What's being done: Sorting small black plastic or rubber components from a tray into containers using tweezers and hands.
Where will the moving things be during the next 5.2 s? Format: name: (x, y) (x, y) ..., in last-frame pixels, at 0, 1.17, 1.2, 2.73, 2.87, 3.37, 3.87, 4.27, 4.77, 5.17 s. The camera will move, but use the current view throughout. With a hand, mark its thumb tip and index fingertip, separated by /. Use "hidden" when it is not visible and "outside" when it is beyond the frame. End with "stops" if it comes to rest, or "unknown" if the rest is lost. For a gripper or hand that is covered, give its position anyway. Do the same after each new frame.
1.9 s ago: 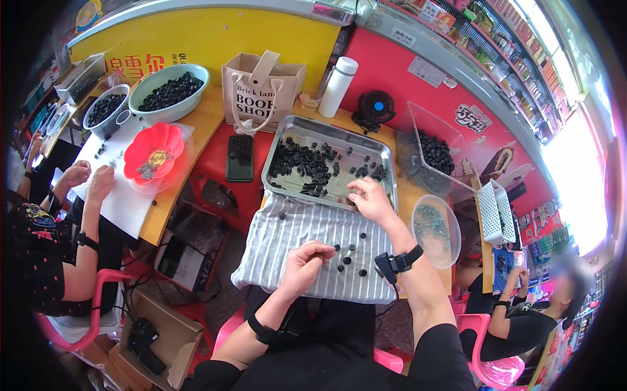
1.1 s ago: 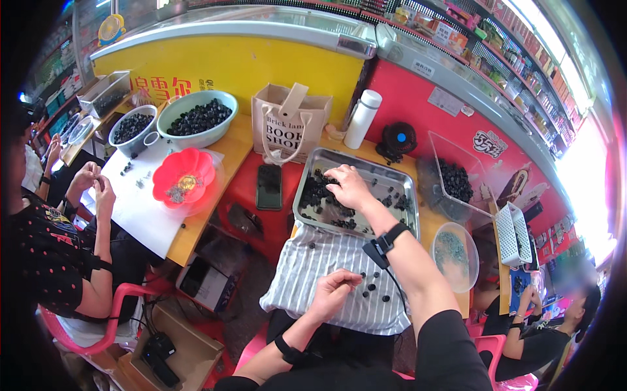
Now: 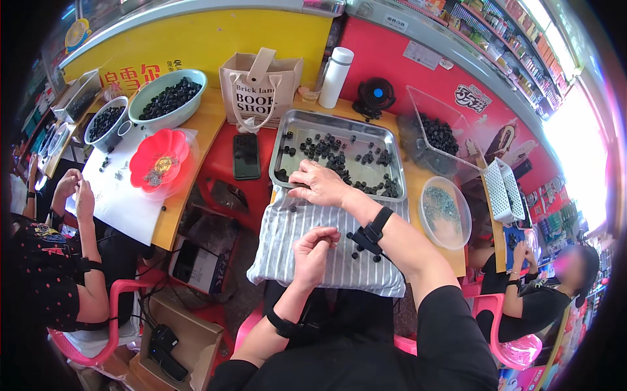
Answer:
small black plastic cap: hidden hidden hidden (372, 233) (363, 252) (334, 238) (340, 241) stops
handful of black plastic caps: (300, 186) (360, 220) (361, 224) (366, 231) stops
left hand: (328, 239)/(336, 232) (331, 238)/(337, 229) (330, 238)/(336, 229) (335, 241)/(341, 233) (352, 250)/(360, 242) (329, 242)/(334, 232) (333, 245)/(337, 234) stops
right hand: (290, 196)/(293, 185) (347, 218)/(354, 215) (348, 223)/(355, 218) (378, 243)/(377, 231) (368, 260)/(368, 245) (459, 225)/(456, 223) (455, 227)/(452, 222) (451, 224)/(451, 220) (400, 245)/(403, 242) (400, 250)/(398, 250)

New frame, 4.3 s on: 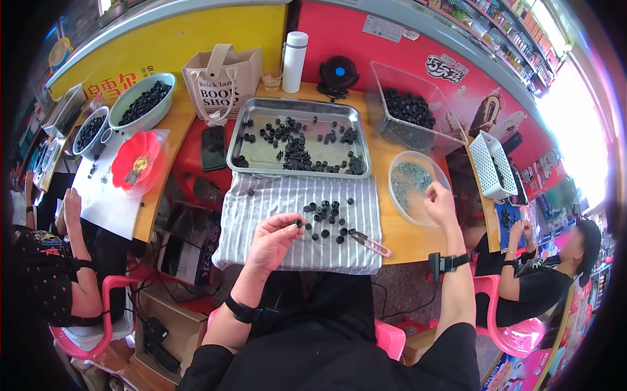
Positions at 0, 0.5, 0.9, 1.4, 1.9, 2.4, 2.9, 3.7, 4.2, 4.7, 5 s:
tiny metal insert: hidden (370, 219) (362, 224) (351, 231) (365, 233) (350, 219) (345, 219) stops
right hand: (429, 200)/(429, 197) (370, 225)/(372, 221) (370, 230)/(367, 230) (355, 231)/(355, 227) (367, 235)/(365, 231) (353, 220)/(353, 217) (349, 221)/(349, 220) stops

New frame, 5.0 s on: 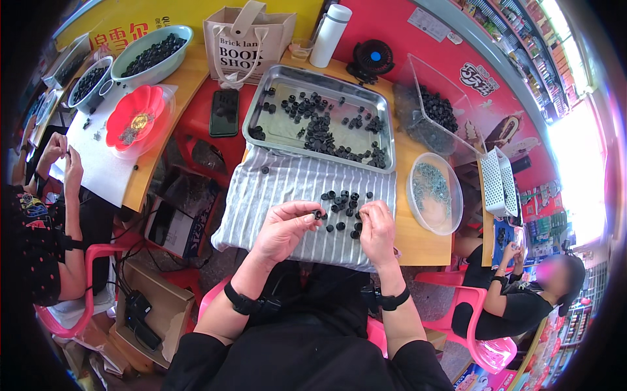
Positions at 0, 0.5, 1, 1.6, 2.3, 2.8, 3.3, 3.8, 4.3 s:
tiny metal insert: (360, 212) (361, 215) (359, 217) (327, 220) (322, 223) (320, 223) (322, 224) hidden hidden
right hand: (363, 215)/(363, 215) (361, 221)/(362, 211) (357, 222)/(357, 216) (327, 226)/(328, 219) (319, 226)/(326, 220) (316, 227)/(327, 223) (324, 227)/(329, 227) (321, 226)/(326, 224) (319, 230)/(323, 226)

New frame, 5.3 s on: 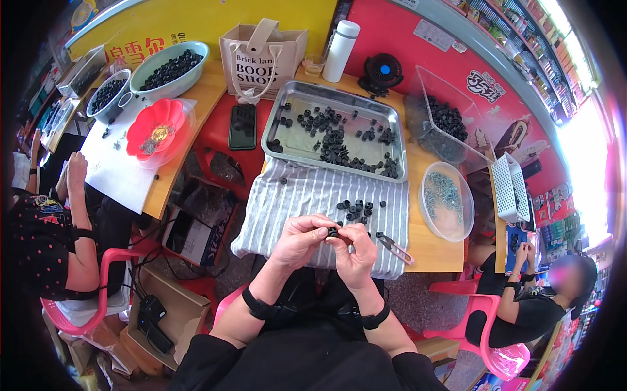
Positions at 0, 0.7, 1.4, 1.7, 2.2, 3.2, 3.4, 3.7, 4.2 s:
small black plastic cap: (332, 232) (332, 236) (328, 227) (385, 206) hidden hidden hidden hidden hidden
left hand: (324, 232)/(332, 226) (324, 236)/(332, 229) (320, 225)/(327, 208) (320, 225)/(329, 213) (316, 216)/(323, 215) (324, 229)/(333, 222) (319, 227)/(325, 216) stops
right hand: (328, 238)/(340, 233) (328, 241)/(340, 235) (325, 233)/(333, 219) (388, 205)/(393, 196) (355, 208)/(356, 198) (333, 239)/(339, 230) (372, 234)/(375, 227) (368, 241)/(369, 236) (437, 219)/(440, 214)

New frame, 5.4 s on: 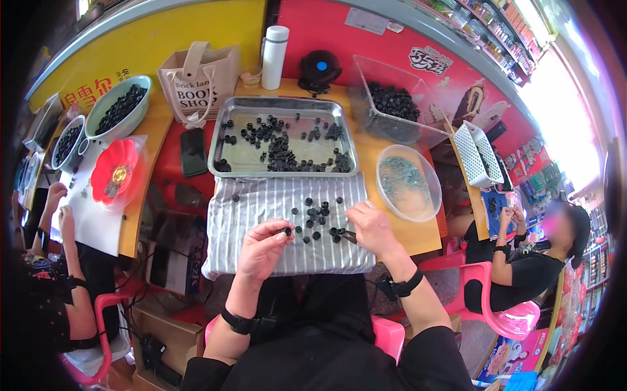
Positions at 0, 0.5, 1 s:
right hand: (356, 221)/(349, 216) (326, 208)/(325, 204) (304, 210)/(304, 206)

